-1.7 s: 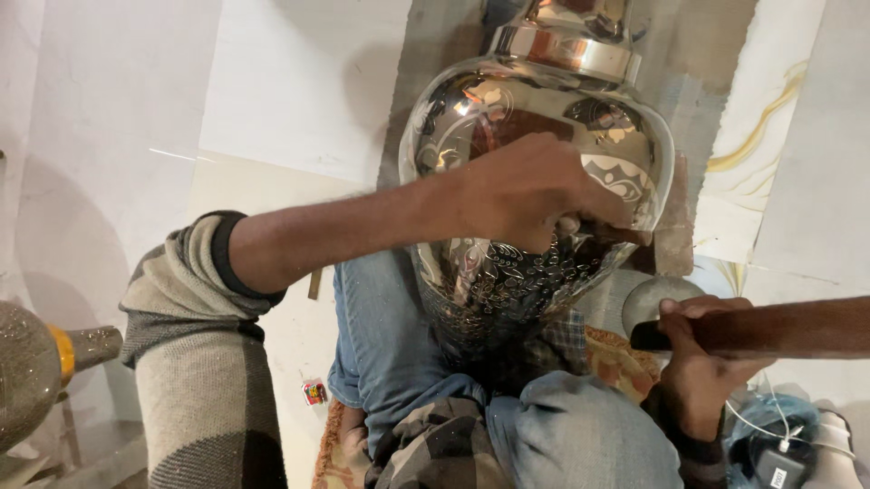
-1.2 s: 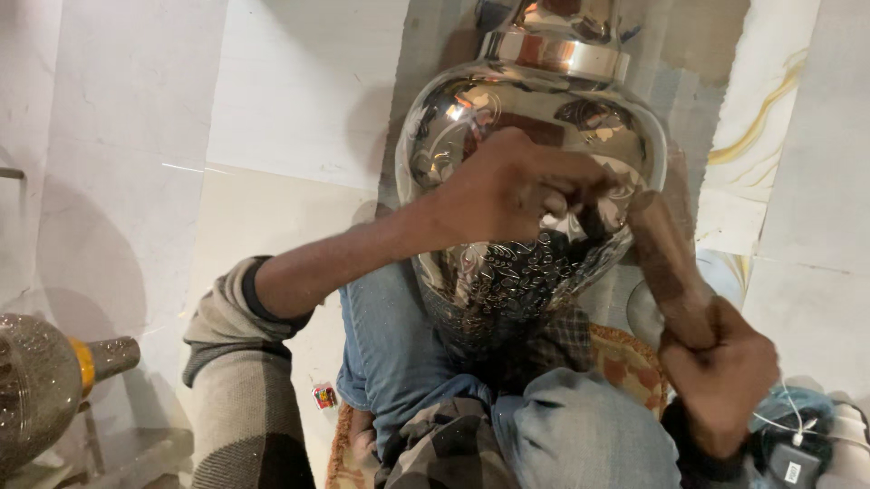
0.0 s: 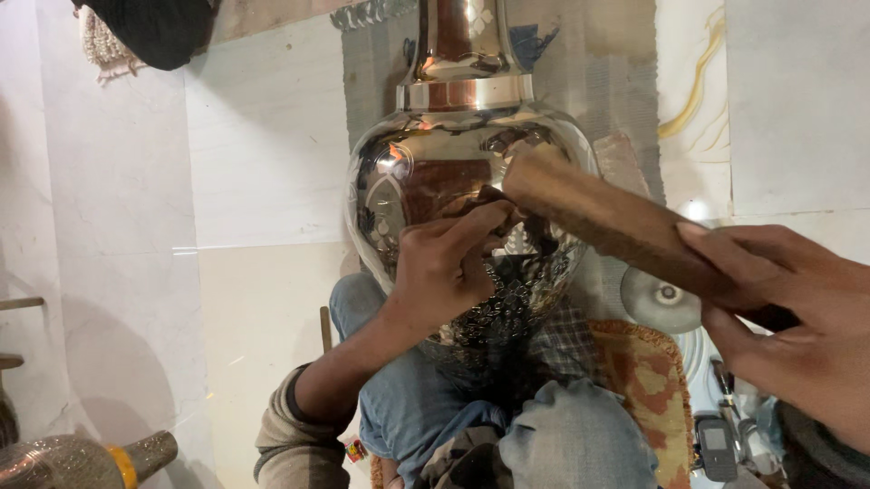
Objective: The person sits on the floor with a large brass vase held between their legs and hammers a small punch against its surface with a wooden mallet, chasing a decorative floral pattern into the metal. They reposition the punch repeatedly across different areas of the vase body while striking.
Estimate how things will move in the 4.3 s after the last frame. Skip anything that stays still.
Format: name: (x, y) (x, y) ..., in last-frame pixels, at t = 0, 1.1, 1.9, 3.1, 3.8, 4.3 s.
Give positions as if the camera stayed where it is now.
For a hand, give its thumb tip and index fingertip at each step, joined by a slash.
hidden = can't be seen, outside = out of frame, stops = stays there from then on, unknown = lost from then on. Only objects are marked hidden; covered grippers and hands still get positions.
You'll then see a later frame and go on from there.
wooden mallet stick: (639, 238) (648, 263) (718, 335) (612, 310) (624, 329) (700, 346)
small metal punch: (495, 206) (525, 240) (534, 261) (548, 299) (550, 290) (552, 278)
left hand: (465, 247)/(501, 202) (476, 246)/(542, 232) (478, 249)/(546, 256) (499, 267)/(541, 290) (517, 267)/(552, 278) (511, 260)/(553, 273)
right hand: (702, 313)/(702, 230) (649, 335)/(693, 271) (615, 347)/(643, 318) (578, 338)/(597, 320) (603, 329)/(622, 339) (616, 328)/(640, 322)

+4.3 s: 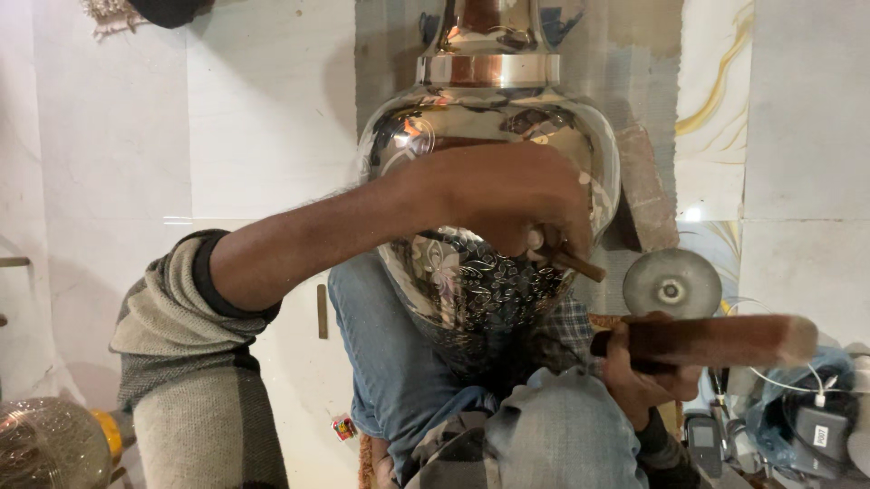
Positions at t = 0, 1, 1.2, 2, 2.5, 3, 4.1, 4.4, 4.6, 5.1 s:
wooden mallet stick: (707, 341) (719, 347) (711, 336) (743, 168) (644, 216) (691, 197) (755, 173) (744, 275) (665, 298) (664, 288)
small metal punch: (571, 262) (567, 253) (569, 254) (545, 209) (508, 211) (486, 216) (542, 219) (554, 231) (556, 238) (567, 247)
left hand: (529, 242)/(573, 258) (530, 232)/(561, 246) (528, 233)/(571, 248) (485, 246)/(535, 198) (465, 232)/(506, 192) (467, 213)/(487, 187) (487, 251)/(537, 195) (495, 243)/(573, 210) (493, 240)/(575, 218) (510, 246)/(587, 243)
right hand: (623, 319)/(648, 314) (630, 341)/(653, 329) (633, 332)/(660, 318) (734, 255)/(744, 197) (634, 284)/(661, 212) (709, 281)/(729, 187) (728, 258)/(775, 135) (711, 328)/(739, 264) (672, 351)/(709, 291) (633, 348)/(676, 291)

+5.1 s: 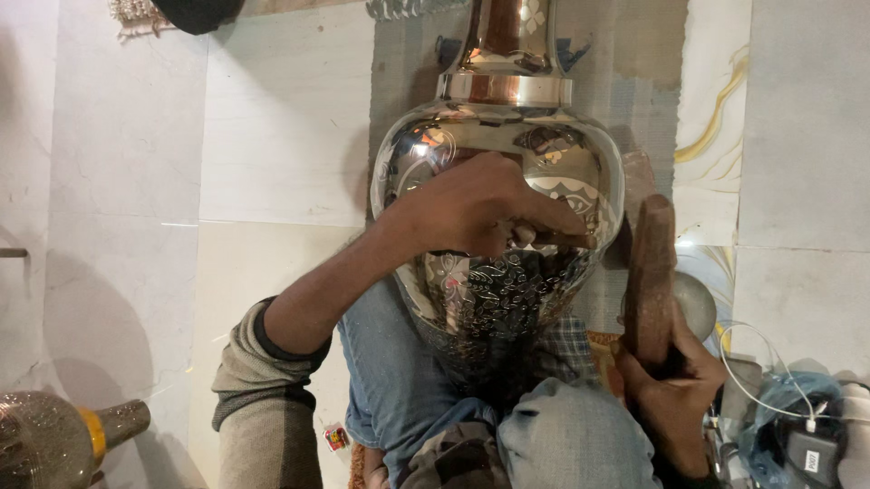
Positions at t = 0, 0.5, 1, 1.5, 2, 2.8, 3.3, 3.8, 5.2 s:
wooden mallet stick: (651, 288) (645, 301) (689, 337) (666, 308) (662, 257) (652, 327) (485, 191) (334, 152) (613, 263)
small metal punch: (563, 239) (573, 250) (560, 260) (559, 240) (544, 221) (375, 192) (337, 203) (373, 221) (512, 217)
left hand: (511, 238)/(581, 234) (527, 231)/(593, 243) (524, 236)/(575, 261) (517, 230)/(584, 237) (493, 227)/(562, 211) (395, 214)/(381, 180) (343, 215)/(341, 202) (369, 239)/(368, 207) (488, 218)/(531, 211)
right hand: (621, 344)/(662, 291) (616, 338)/(658, 302) (616, 340)/(654, 308) (627, 332)/(658, 294) (663, 325)/(696, 267) (609, 357)/(627, 339) (512, 275)/(510, 178) (512, 192)/(373, 113) (617, 316)/(642, 263)

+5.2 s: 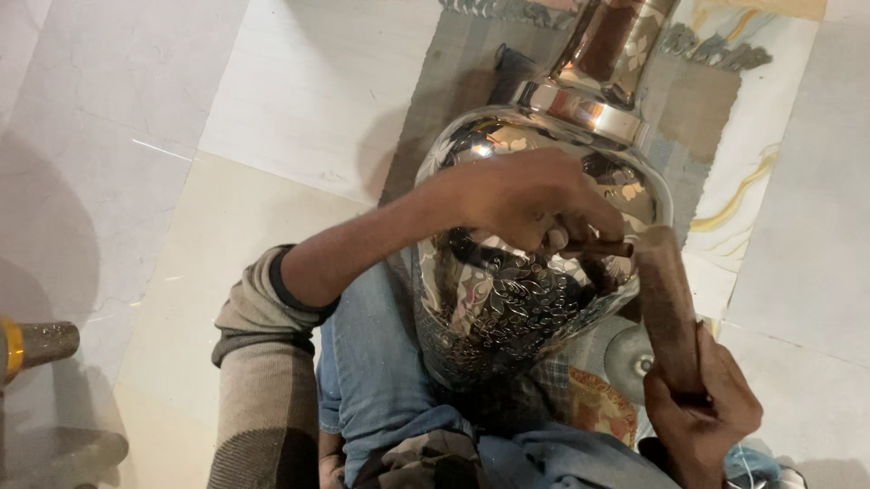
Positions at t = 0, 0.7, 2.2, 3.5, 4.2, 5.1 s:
wooden mallet stick: (669, 319) (725, 224) (575, 145) (731, 335) (704, 401) (659, 315)
small metal punch: (598, 247) (585, 212) (546, 208) (580, 262) (555, 272) (598, 249)
left hand: (568, 242)/(625, 246) (535, 227)/(583, 206) (534, 223)/(557, 180) (545, 245)/(604, 257) (524, 251)/(574, 272) (558, 236)/(621, 250)
right hand: (659, 372)/(703, 326) (689, 293)/(724, 246) (682, 206)/(663, 138) (645, 345)/(661, 347) (623, 353)/(647, 348) (605, 352)/(622, 347)

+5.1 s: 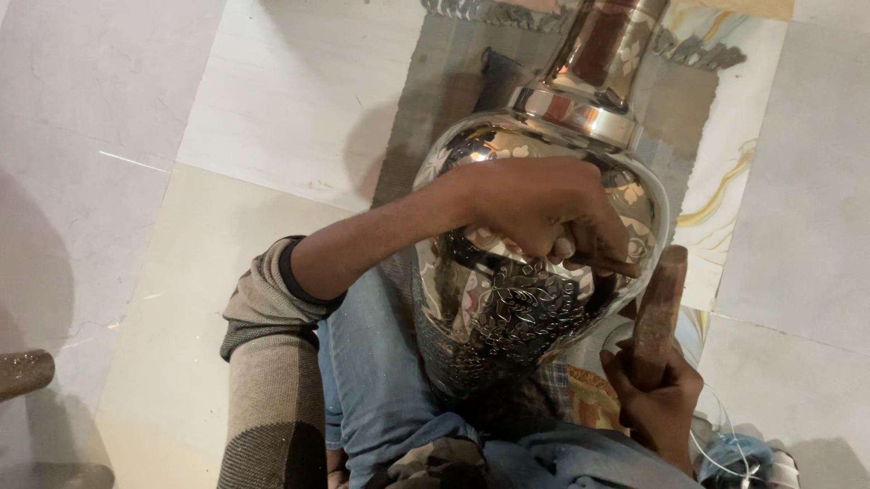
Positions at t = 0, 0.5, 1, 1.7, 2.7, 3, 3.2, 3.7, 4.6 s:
wooden mallet stick: (657, 319) (775, 381) (712, 317) (746, 172) (573, 108) (636, 99) (578, 156) (493, 88) (530, 126)
small metal punch: (605, 265) (603, 269) (602, 266) (580, 223) (550, 219) (514, 223) (523, 218) (536, 217) (548, 218)
left hand: (565, 253)/(628, 265) (572, 254)/(620, 271) (560, 251)/(621, 263) (552, 255)/(585, 202) (530, 241)/(552, 201) (539, 247)/(530, 215) (543, 241)/(542, 216) (541, 234)/(553, 216) (549, 242)/(552, 211)
right hand: (608, 358)/(623, 352) (675, 346)/(697, 355) (668, 340)/(683, 348) (718, 265)/(732, 243) (672, 205)/(671, 166) (646, 217)/(659, 190) (633, 224)/(657, 185) (612, 170)/(622, 114) (624, 184)/(621, 137)

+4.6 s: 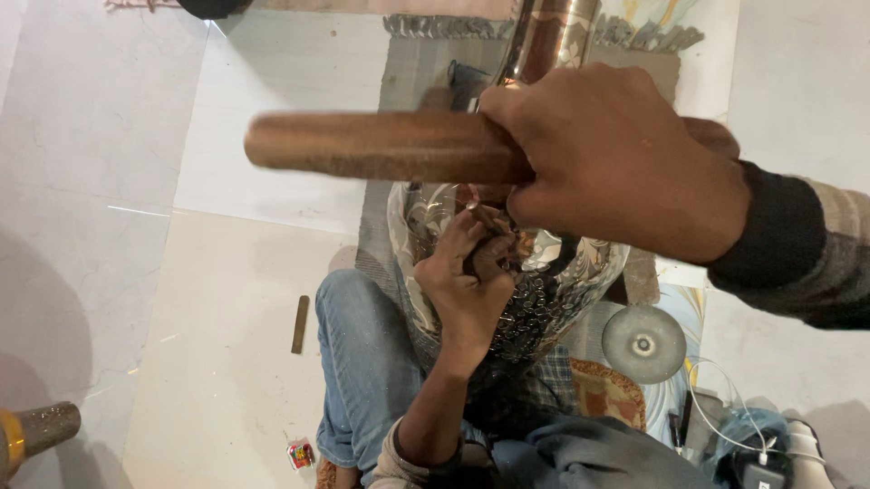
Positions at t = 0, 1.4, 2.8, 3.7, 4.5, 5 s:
wooden mallet stick: (449, 147) (557, 190) (633, 316) (656, 298) (631, 142) (560, 148)
small metal punch: (488, 221) (528, 231) (566, 281) (504, 209) (523, 220) (522, 225)
left hand: (493, 242)/(489, 214) (506, 246)/(536, 220) (531, 271)/(577, 282) (501, 227)/(511, 184) (503, 237)/(528, 202) (502, 235)/(524, 201)
right hand: (536, 185)/(526, 147) (632, 230)/(624, 189) (615, 345)/(635, 335) (598, 332)/(608, 328) (681, 230)/(676, 201) (636, 208)/(643, 177)

